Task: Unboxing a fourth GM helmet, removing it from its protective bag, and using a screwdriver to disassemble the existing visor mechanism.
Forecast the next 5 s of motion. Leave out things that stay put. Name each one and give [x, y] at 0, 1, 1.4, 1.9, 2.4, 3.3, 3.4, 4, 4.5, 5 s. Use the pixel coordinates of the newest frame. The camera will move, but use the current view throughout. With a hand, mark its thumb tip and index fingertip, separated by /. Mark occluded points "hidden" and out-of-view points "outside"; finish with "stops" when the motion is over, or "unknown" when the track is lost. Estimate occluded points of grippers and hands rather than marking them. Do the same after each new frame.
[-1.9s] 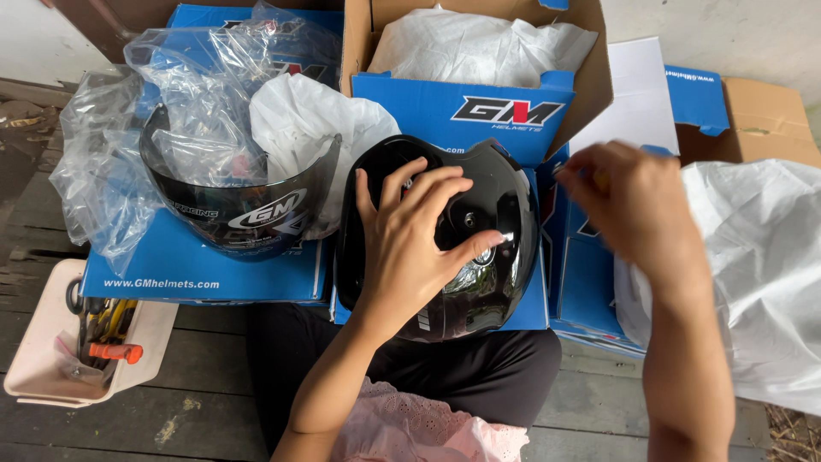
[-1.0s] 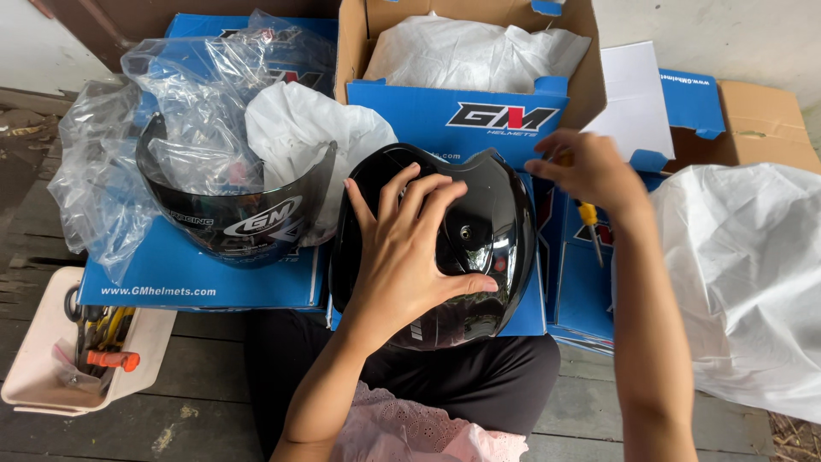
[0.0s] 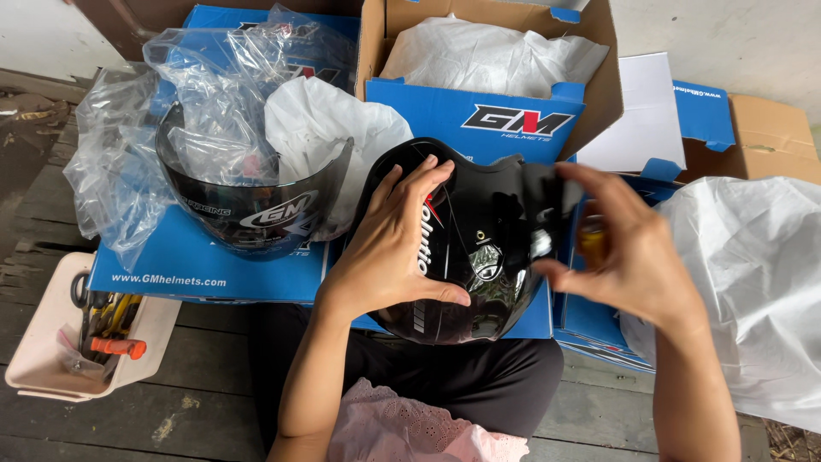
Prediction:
glossy black helmet: [449, 241] [443, 234] [436, 235] [456, 256] [472, 233] [457, 236] [453, 232] [443, 224] [446, 222] [449, 220]
yellow-handled screwdriver: [591, 241] [531, 374] [506, 383] [568, 404] [564, 334] [545, 328] [543, 327] [549, 153] [509, 124] [522, 127]
small silver screw: hidden hidden hidden hidden [455, 215] [455, 215] [455, 215] [455, 215] [451, 196] [458, 197]
left hand: [476, 308]/[447, 172] [456, 279]/[442, 175] [417, 297]/[401, 180] [292, 280]/[349, 245] [334, 241]/[362, 219] [451, 265]/[435, 197] [462, 255]/[448, 191] [467, 239]/[445, 172] [472, 235]/[448, 169] [473, 234]/[450, 168]
right hand: [538, 268]/[562, 170] [518, 297]/[501, 311] [518, 315]/[488, 313] [486, 411]/[580, 324] [489, 343]/[556, 249] [445, 327]/[492, 257] [489, 304]/[529, 245] [659, 15]/[692, 27] [480, 78]/[553, 50] [520, 114]/[563, 55]

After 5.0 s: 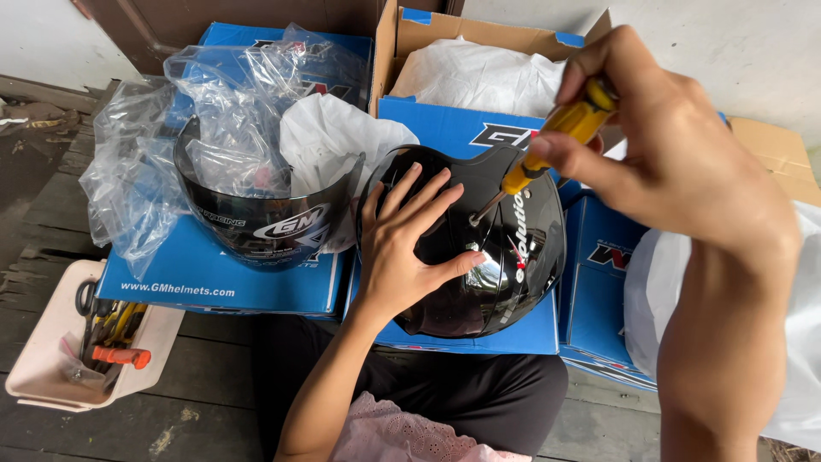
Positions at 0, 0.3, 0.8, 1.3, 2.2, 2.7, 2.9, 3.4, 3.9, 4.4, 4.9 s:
yellow-handled screwdriver: [539, 157] [533, 165] [526, 152] [524, 149] [528, 150] [520, 156] [522, 163] [525, 156] [526, 163] [527, 168] [527, 157]
right hand: [537, 144]/[579, 91] [528, 111]/[557, 115] [544, 61]/[542, 89] [532, 153]/[540, 92] [507, 150]/[534, 105] [525, 167]/[520, 125] [512, 103]/[524, 124] [540, 162]/[529, 107] [516, 88]/[573, 77] [516, 106]/[532, 127] [552, 152]/[531, 107]

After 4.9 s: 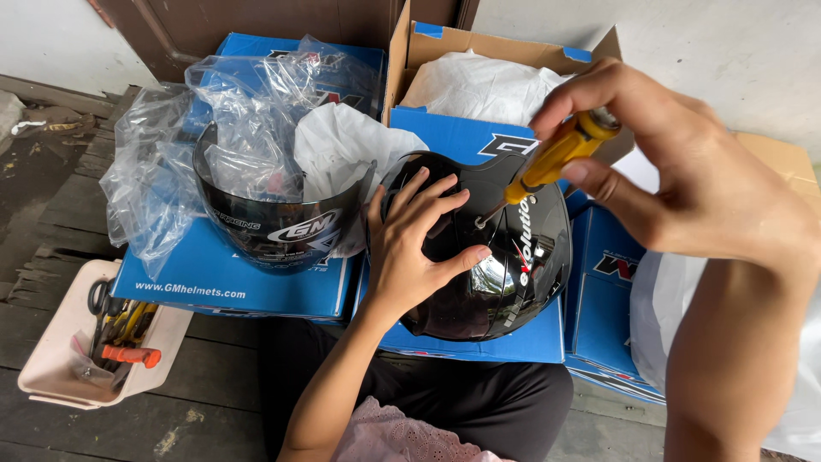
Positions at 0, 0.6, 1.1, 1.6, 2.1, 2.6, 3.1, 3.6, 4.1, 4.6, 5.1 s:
right hand: [563, 164]/[544, 122] [579, 161]/[542, 98] [524, 98]/[594, 87] [529, 114]/[563, 119] [557, 144]/[566, 87] [546, 95]/[557, 118] [574, 150]/[571, 86] [527, 110]/[591, 111] [545, 105]/[548, 85] [561, 166]/[568, 120] [537, 136]/[538, 93]

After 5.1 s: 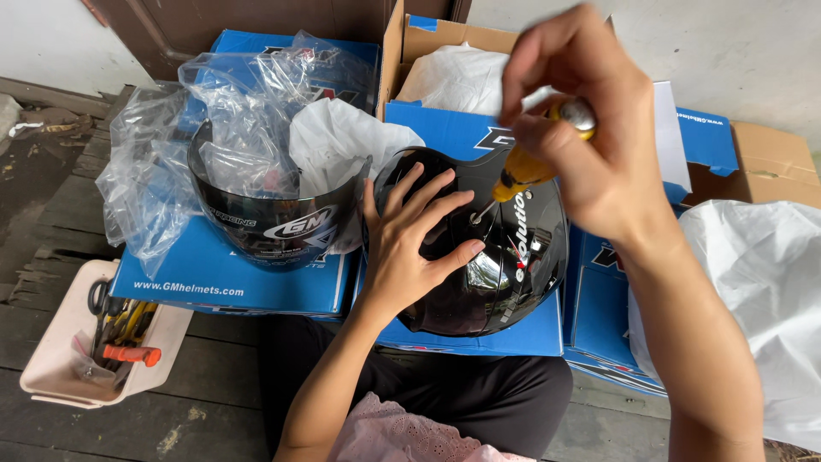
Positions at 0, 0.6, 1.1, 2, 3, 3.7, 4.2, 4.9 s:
yellow-handled screwdriver: [526, 169] [546, 151] [607, 199] [535, 209] [568, 321] [514, 232] [508, 231] [514, 228]
small silver screw: [476, 219] [476, 218] [477, 216] [481, 219] [537, 316] stops
left hand: [482, 240]/[471, 199] [483, 243]/[476, 213] [483, 243]/[475, 213] [488, 248]/[455, 195] [483, 251]/[451, 201] [459, 224]/[446, 179] [433, 212]/[430, 165] [430, 211]/[430, 166]
right hand: [527, 121]/[528, 78] [583, 134]/[575, 97] [538, 176]/[549, 153] [491, 227]/[489, 220] [540, 319]/[547, 295] [460, 262]/[479, 164] [457, 263]/[481, 167] [464, 265]/[490, 166]

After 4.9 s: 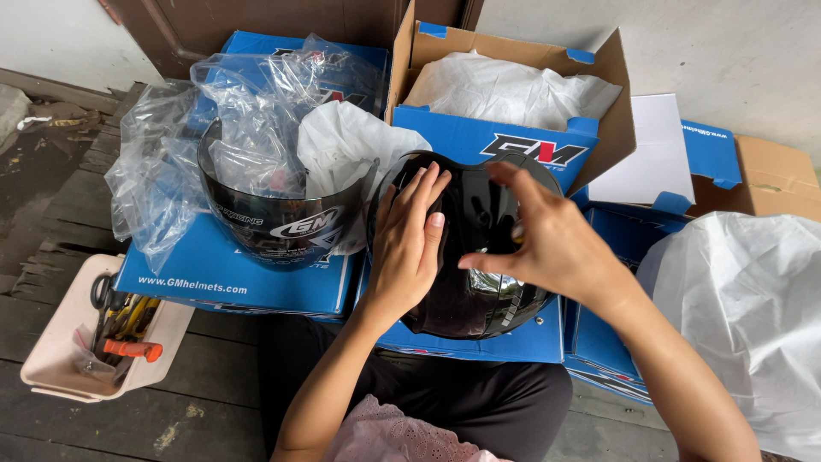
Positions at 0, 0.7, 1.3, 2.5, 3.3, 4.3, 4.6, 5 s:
glossy black helmet: [464, 245] [478, 244] [470, 246] [457, 252] [472, 265] [468, 257] [472, 258] [475, 256]
yellow-handled screwdriver: [518, 234] [580, 285] [624, 321] [553, 285] [576, 285] [644, 297] [644, 288] [675, 294]
tinted GM visor: [285, 218] [285, 218] [285, 218] [274, 236] [508, 166] [417, 205] [420, 201] [418, 198]
black visor side cover: [485, 216] [525, 331] [513, 343] stops
left hand: [435, 215]/[436, 170] [435, 215]/[433, 170] [430, 216]/[429, 172] [243, 238]/[215, 238] [391, 83]/[417, 79] [371, 151]/[391, 149] stops
right hand: [468, 269]/[495, 172] [511, 355]/[549, 292] [573, 317]/[598, 258] [499, 302]/[509, 218] [535, 279]/[559, 268] [470, 320]/[462, 213] [474, 318]/[453, 217] [499, 309]/[479, 218]

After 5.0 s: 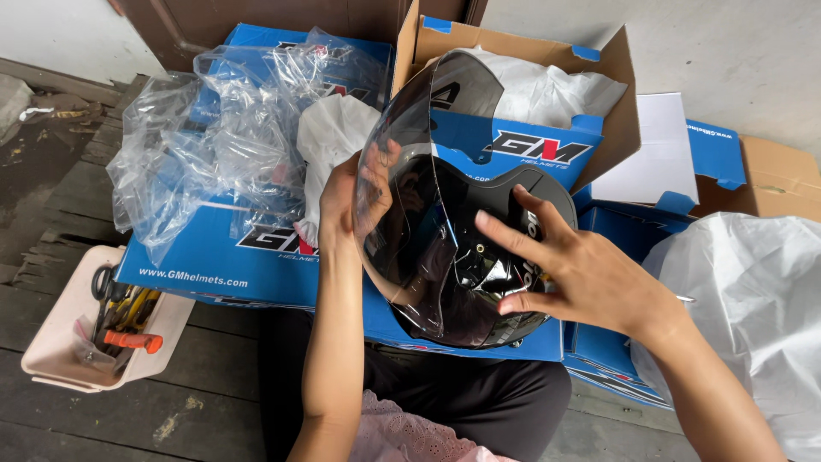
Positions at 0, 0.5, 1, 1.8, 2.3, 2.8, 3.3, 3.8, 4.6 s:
glossy black helmet: [477, 254] [481, 256] [474, 268] [474, 268] [484, 285] [498, 296] [503, 286] [507, 273] [505, 265]
yellow-handled screwdriver: [677, 296] [665, 295] [638, 299] [602, 304] [628, 307] [650, 311] [641, 285] [628, 269] [624, 260]
tinted GM visor: [421, 195] [424, 199] [489, 171] [500, 204] [491, 225] [497, 234] [505, 231] [507, 216] [502, 207]
left hand: [370, 145]/[393, 142] [374, 147]/[393, 145] [406, 98]/[422, 107] [442, 136]/[445, 142] [452, 317]/[405, 208] [470, 342]/[435, 233] [488, 300]/[495, 241] [501, 278]/[493, 218] [496, 264]/[490, 209]
right hand: [500, 307]/[482, 216] [507, 308]/[491, 231] [542, 227]/[529, 220] [544, 207]/[560, 199] [544, 226]/[554, 216] [561, 250]/[550, 236] [562, 228]/[561, 227] [556, 205]/[570, 215] [552, 194]/[563, 204]

